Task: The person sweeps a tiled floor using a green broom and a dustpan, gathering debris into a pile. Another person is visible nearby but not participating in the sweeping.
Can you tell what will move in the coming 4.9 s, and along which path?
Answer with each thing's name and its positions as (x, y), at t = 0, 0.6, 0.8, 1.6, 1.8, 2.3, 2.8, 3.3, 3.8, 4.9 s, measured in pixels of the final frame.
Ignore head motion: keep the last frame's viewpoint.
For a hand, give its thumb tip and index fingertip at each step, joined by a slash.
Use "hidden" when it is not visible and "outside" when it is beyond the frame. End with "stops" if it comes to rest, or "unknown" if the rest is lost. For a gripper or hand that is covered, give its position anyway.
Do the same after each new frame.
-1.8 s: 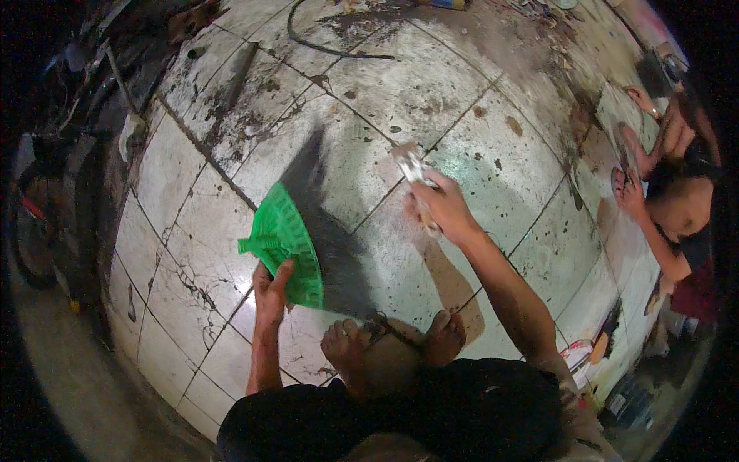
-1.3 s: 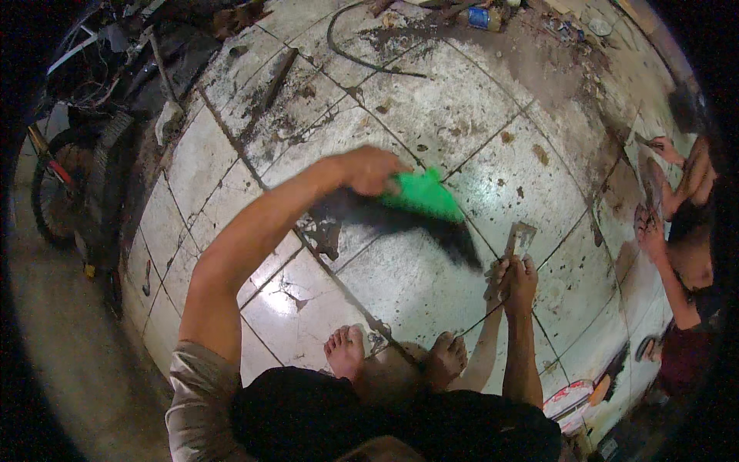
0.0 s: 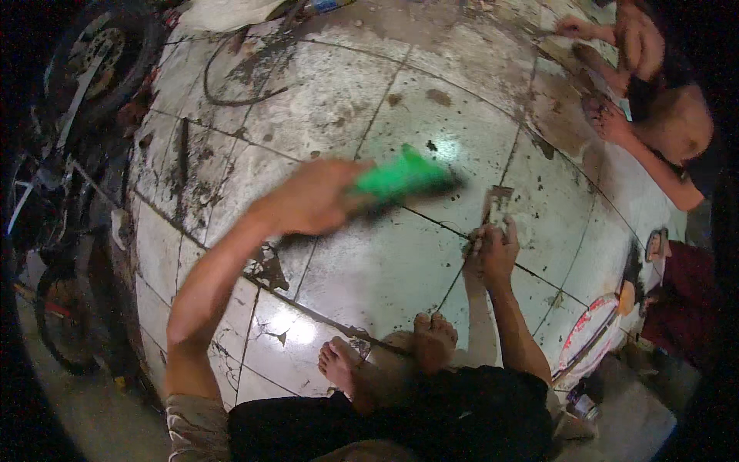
green broom head with black bristles: (390, 191) (422, 113) (508, 257) (543, 159) (579, 285) (420, 85) (529, 220) (371, 4) (282, 191) (299, 256)
metal scraper: (498, 213) (447, 285) (433, 315) (490, 306) (538, 334) (532, 326) (522, 315) (521, 308) (461, 271) (363, 143)
left hand: (355, 187)/(367, 162) (397, 129)/(396, 101) (499, 250)/(501, 235) (512, 171)/(524, 148) (580, 274)/(578, 258) (424, 68)/(402, 54) (512, 213)/(519, 185) (336, 18)/(336, 4) (249, 195)/(242, 187) (282, 273)/(283, 267)
right hand: (490, 223)/(494, 211) (448, 298)/(446, 284) (431, 332)/(431, 308) (481, 317)/(488, 306) (527, 340)/(529, 333) (520, 335)/(521, 328) (512, 327)/(512, 322) (509, 319)/(511, 311) (467, 296)/(473, 267) (363, 161)/(358, 126)

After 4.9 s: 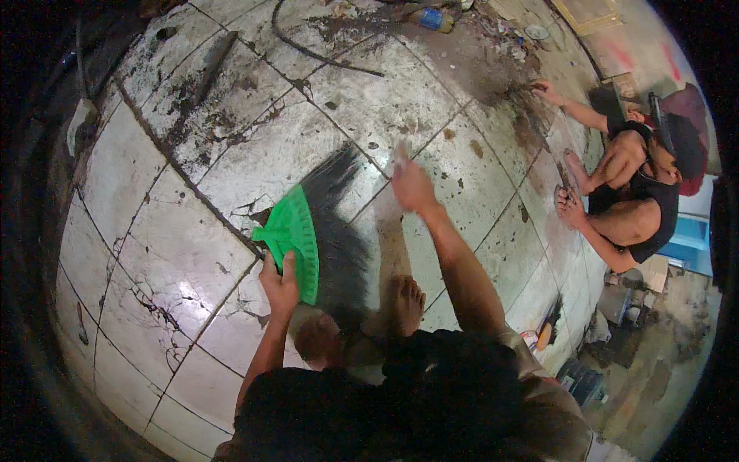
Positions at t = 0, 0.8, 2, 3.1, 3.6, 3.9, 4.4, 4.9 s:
metal scraper: (402, 159) (404, 139) (418, 141) (396, 163) (391, 176) (424, 127) (412, 141) (405, 146)
right hand: (396, 175)/(403, 143) (394, 156)/(409, 125) (406, 155)/(423, 133) (390, 185)/(402, 153) (387, 189)/(402, 159) (407, 138)/(418, 120) (402, 154)/(416, 130) (394, 161)/(409, 136)

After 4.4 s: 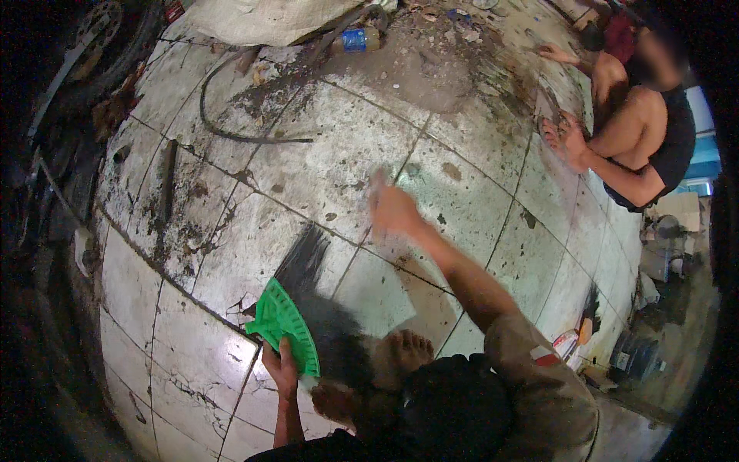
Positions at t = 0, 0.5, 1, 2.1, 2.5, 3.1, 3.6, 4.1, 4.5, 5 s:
metal scraper: (380, 185) (375, 192) (459, 125) (482, 73) (434, 65) (420, 84) (463, 80) (477, 155) (458, 113) (457, 110)
dusty round disc: (451, 69) (451, 69) (451, 69) (458, 58) (442, 44) (439, 57) (462, 56) (466, 81) stops
right hand: (373, 203)/(382, 170) (367, 213)/(377, 179) (450, 126)/(469, 108) (477, 76)/(476, 73) (428, 74)/(436, 63) (420, 93)/(423, 81) (456, 96)/(463, 84) (468, 151)/(474, 145) (456, 122)/(451, 126) (454, 122)/(449, 125)

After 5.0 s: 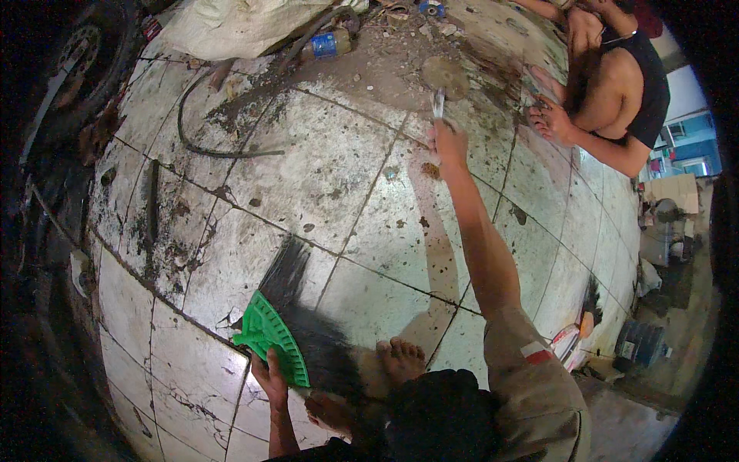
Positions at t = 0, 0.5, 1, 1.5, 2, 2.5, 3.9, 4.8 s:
green broom head with black bristles: (293, 330) (291, 331) (294, 328) (294, 329) (294, 329) (295, 328) (299, 328) (256, 345)
metal scraper: (439, 107) (372, 233) (356, 209) (348, 225) (358, 198) (352, 160) (285, 141) (301, 172)
left hand: (270, 350)/(266, 340) (270, 351)/(267, 342) (272, 349)/(268, 339) (272, 350)/(272, 342) (273, 349)/(269, 341) (275, 349)/(272, 340) (281, 347)/(278, 339) (241, 375)/(235, 363)
right hand: (436, 120)/(432, 124) (379, 250)/(380, 253) (356, 219)/(352, 226) (348, 242)/(340, 246) (365, 221)/(367, 183) (353, 187)/(352, 151) (288, 166)/(288, 134) (309, 198)/(301, 167)

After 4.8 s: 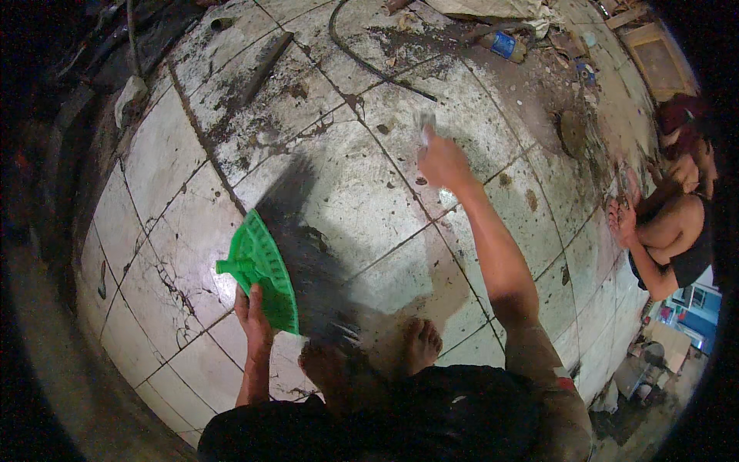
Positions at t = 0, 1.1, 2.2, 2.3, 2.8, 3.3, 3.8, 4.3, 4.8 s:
green broom head with black bristles: (286, 263) (276, 275) stops
metal scraper: (426, 131) (396, 144) (400, 138) (394, 133) (395, 150) (396, 145) (411, 110) (411, 83) (422, 90)
right hand: (421, 157)/(428, 127) (415, 181)/(401, 151) (414, 165)/(401, 144) (411, 156)/(398, 135) (412, 162)/(403, 142) (412, 166)/(402, 136) (418, 133)/(415, 115) (413, 103)/(414, 90) (423, 112)/(418, 90)

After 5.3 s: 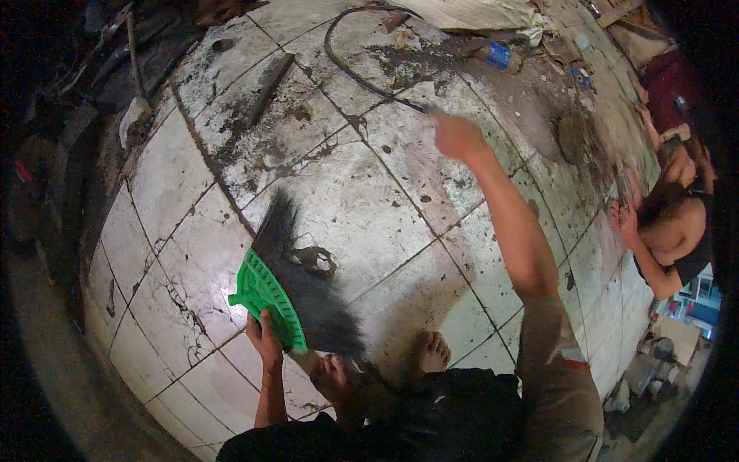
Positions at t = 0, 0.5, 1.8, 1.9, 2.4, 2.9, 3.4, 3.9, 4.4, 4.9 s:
green broom head with black bristles: (289, 292) (288, 289) (288, 287) (283, 291) (284, 288) (286, 279) (294, 279) (290, 270) (319, 275) (372, 281)
metal scraper: (435, 113) (455, 131) (460, 104) (459, 134) (468, 129) (466, 130) (485, 122) (490, 170) (457, 239) (512, 175)
left hand: (263, 309)/(263, 299) (263, 309)/(262, 299) (260, 307)/(261, 298) (258, 309)/(258, 301) (260, 308)/(259, 299) (260, 299)/(258, 290) (264, 301)/(264, 291) (262, 299)/(259, 283) (292, 306)/(283, 285) (327, 327)/(336, 301)
right hand: (446, 132)/(438, 112) (460, 147)/(454, 124) (462, 126)/(460, 104) (466, 156)/(464, 124) (476, 156)/(475, 125) (470, 153)/(470, 125) (474, 135)/(481, 113) (484, 184)/(495, 166) (460, 257)/(466, 229) (512, 192)/(516, 173)

